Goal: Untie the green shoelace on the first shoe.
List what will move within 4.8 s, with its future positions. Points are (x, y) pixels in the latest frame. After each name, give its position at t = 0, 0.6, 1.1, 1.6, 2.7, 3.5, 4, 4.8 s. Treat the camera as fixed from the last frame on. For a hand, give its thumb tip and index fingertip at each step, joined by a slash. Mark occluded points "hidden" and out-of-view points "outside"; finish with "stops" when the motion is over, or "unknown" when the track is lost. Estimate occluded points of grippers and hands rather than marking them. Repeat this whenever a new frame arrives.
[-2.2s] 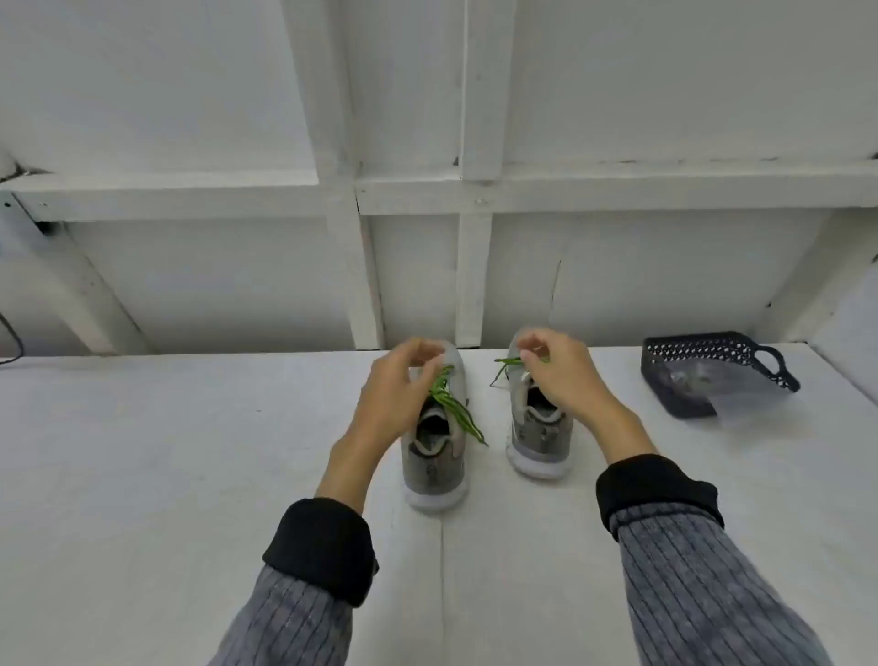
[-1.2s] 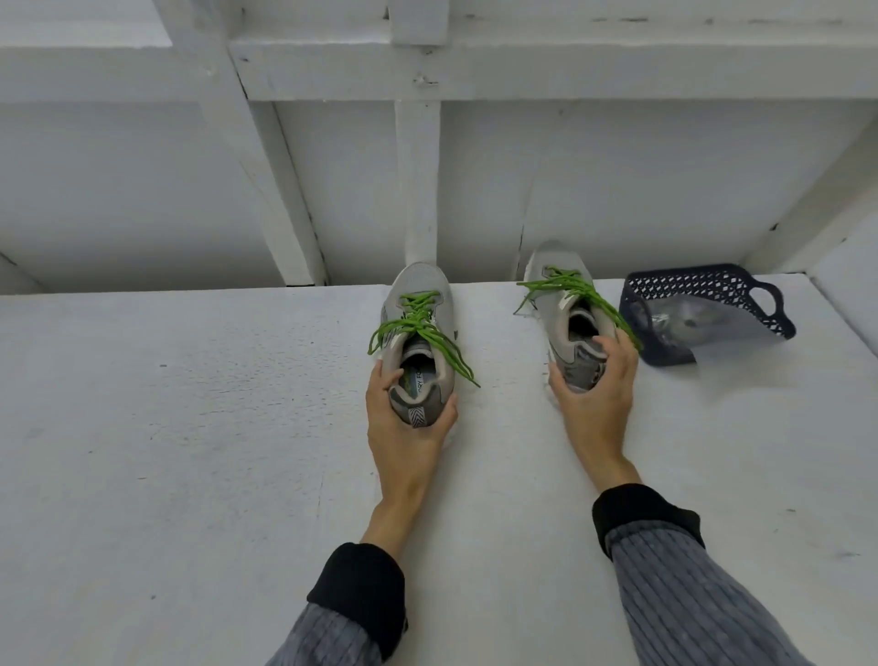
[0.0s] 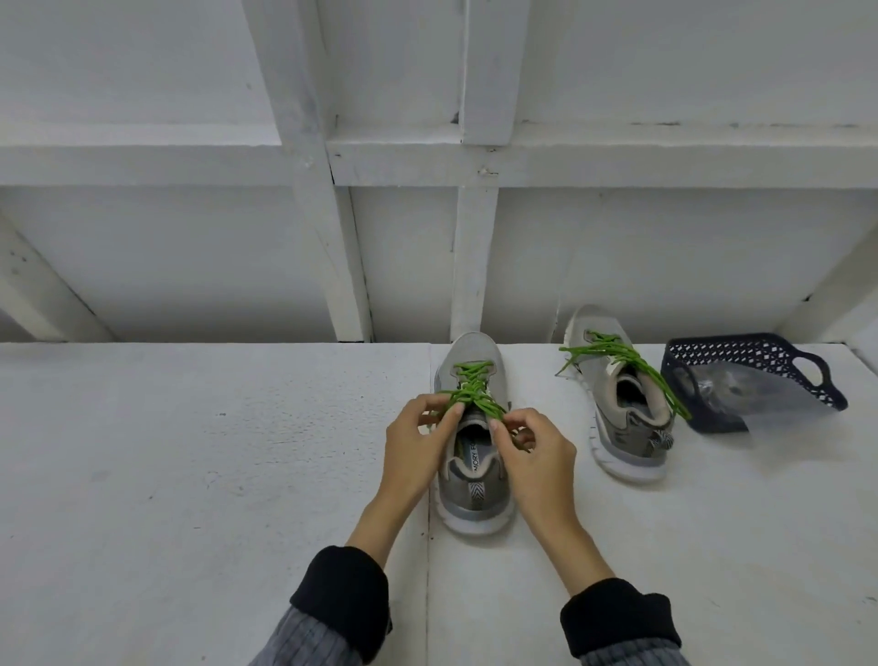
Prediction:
left hand: (460, 404)/(457, 400) (445, 380)/(445, 399) (461, 382)/(459, 393) (464, 394)/(465, 397) (437, 391)/(449, 376) (380, 374)/(391, 376) (467, 404)/(469, 392) (358, 344)/(367, 360)
right hand: (494, 422)/(498, 425) (510, 388)/(502, 397) (537, 380)/(529, 391) (493, 415)/(494, 409) (516, 405)/(514, 372) (571, 387)/(561, 393) (483, 405)/(478, 398) (578, 361)/(582, 371)

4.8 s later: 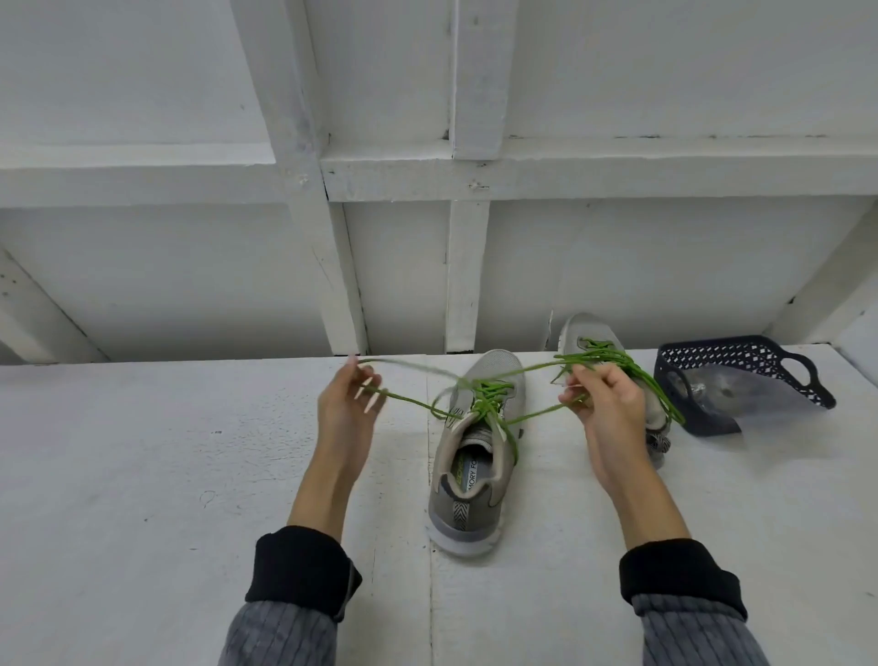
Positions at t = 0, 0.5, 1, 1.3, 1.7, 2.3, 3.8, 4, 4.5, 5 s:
grey sneaker: (476, 453) (476, 453) (476, 453) (476, 453) (464, 451) stops
green shoelace: (487, 397) (487, 399) (487, 399) (486, 398) (461, 395) (462, 397) (457, 398) (459, 394) (457, 396) (460, 402)
left hand: (356, 358)/(365, 373) (347, 397)/(340, 371) (444, 409)/(451, 398) (468, 421)/(468, 408) (452, 422)/(451, 417) (454, 426)/(453, 424) (434, 410)/(438, 414) (441, 418)/(439, 415) (442, 425)/(436, 425) (438, 428)/(435, 418)
right hand: (574, 368)/(578, 378) (593, 373)/(589, 344) (544, 415)/(542, 390) (513, 409)/(500, 394) (488, 391)/(474, 368) (486, 397)/(478, 374) (464, 418)/(456, 389) (464, 409)/(458, 404) (459, 420)/(458, 405) (532, 370)/(527, 376)

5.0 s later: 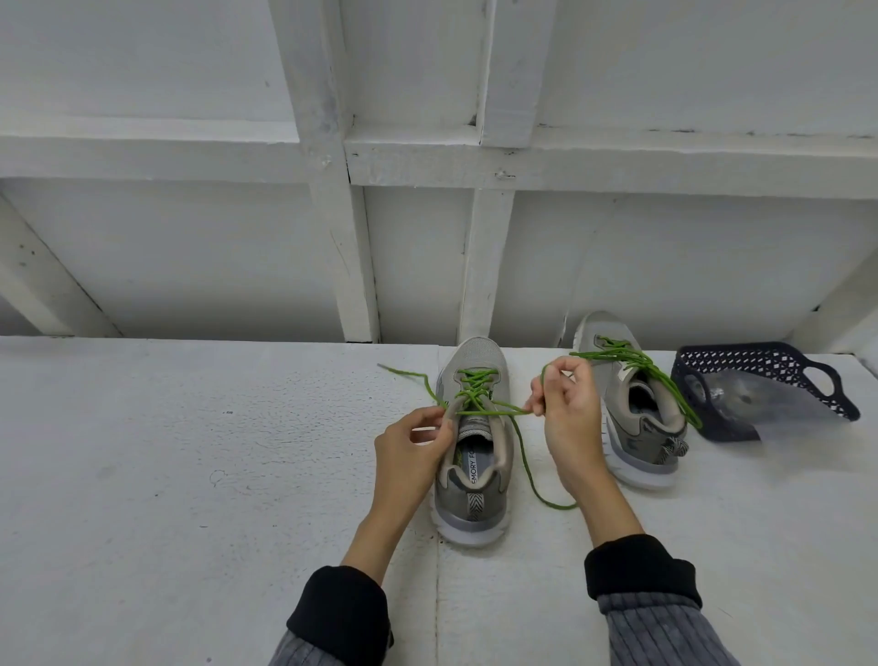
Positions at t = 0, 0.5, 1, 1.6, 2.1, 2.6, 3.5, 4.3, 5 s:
left hand: (451, 419)/(449, 410) (450, 419)/(437, 400) (450, 416)/(452, 410) (449, 418)/(451, 408) (453, 415)/(450, 405) (484, 404)/(479, 402) (424, 374)/(440, 395) (392, 385)/(393, 391) (462, 405)/(467, 406)
right hand: (550, 365)/(546, 372) (501, 383)/(499, 389) (473, 414)/(478, 412) (552, 379)/(551, 388) (488, 418)/(504, 424) (500, 419)/(500, 433) stops

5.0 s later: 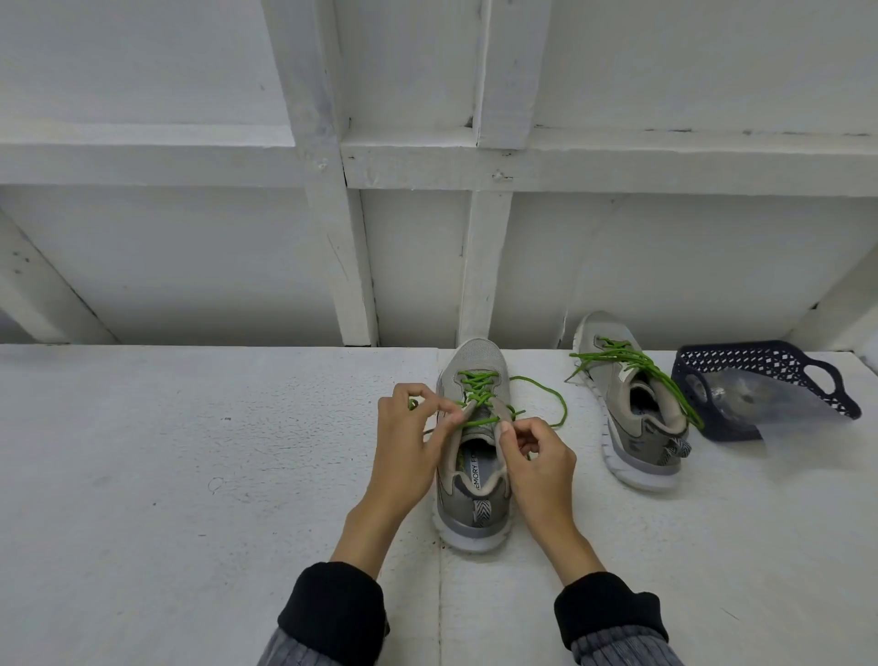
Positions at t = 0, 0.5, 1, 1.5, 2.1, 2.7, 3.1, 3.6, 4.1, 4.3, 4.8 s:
left hand: (463, 409)/(467, 410) (406, 388)/(415, 395) (445, 410)/(449, 412) (445, 399)/(450, 399) (443, 411)/(446, 406) (451, 410)/(450, 405) (446, 415)/(445, 409) stops
right hand: (502, 424)/(503, 437) (504, 426)/(505, 438) (494, 420)/(503, 415) (505, 403)/(503, 413) (462, 403)/(455, 388) (480, 401)/(470, 375) (494, 374)/(491, 377) (464, 414)/(465, 407) (515, 366)/(516, 379) (470, 413)/(471, 402) (563, 377)/(562, 382)

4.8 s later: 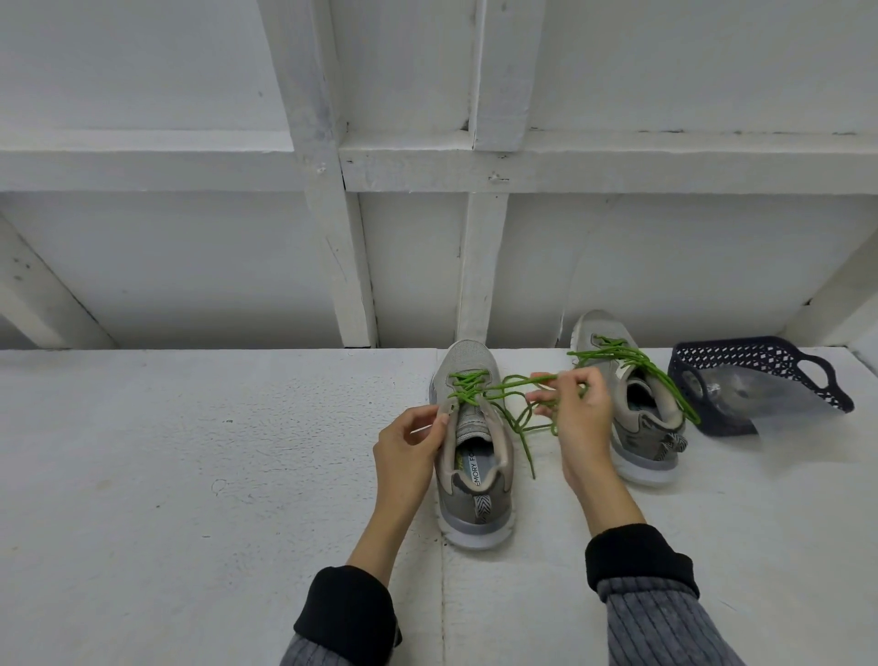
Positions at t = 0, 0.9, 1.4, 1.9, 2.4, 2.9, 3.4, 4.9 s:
left hand: (443, 413)/(444, 408) (444, 412)/(445, 407) (481, 399)/(480, 392) (450, 387)/(445, 369) (419, 380)/(429, 394) (474, 403)/(477, 408) (405, 377)/(414, 387) (412, 405)/(415, 417)
right hand: (561, 375)/(560, 379) (482, 409)/(488, 402) (508, 410)/(502, 421) stops

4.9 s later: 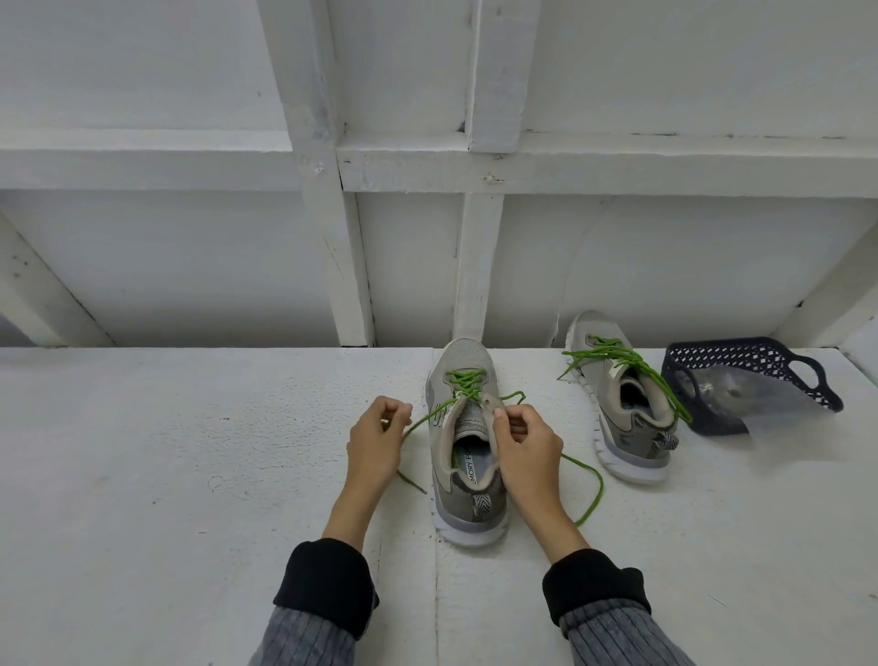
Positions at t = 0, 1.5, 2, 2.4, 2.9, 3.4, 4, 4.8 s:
left hand: (408, 403)/(410, 414) (433, 402)/(437, 401) (430, 406)/(438, 406) (426, 408)/(434, 408) (427, 408)/(435, 408) (418, 409)/(427, 410) (417, 408)/(428, 409) (428, 406)/(438, 406)
right hand: (499, 410)/(494, 417) (454, 391)/(443, 373) (512, 374)/(509, 369) (457, 393)/(455, 394) (483, 368)/(479, 370) (484, 365)/(469, 373) (510, 386)/(487, 338) (460, 382)/(456, 391)

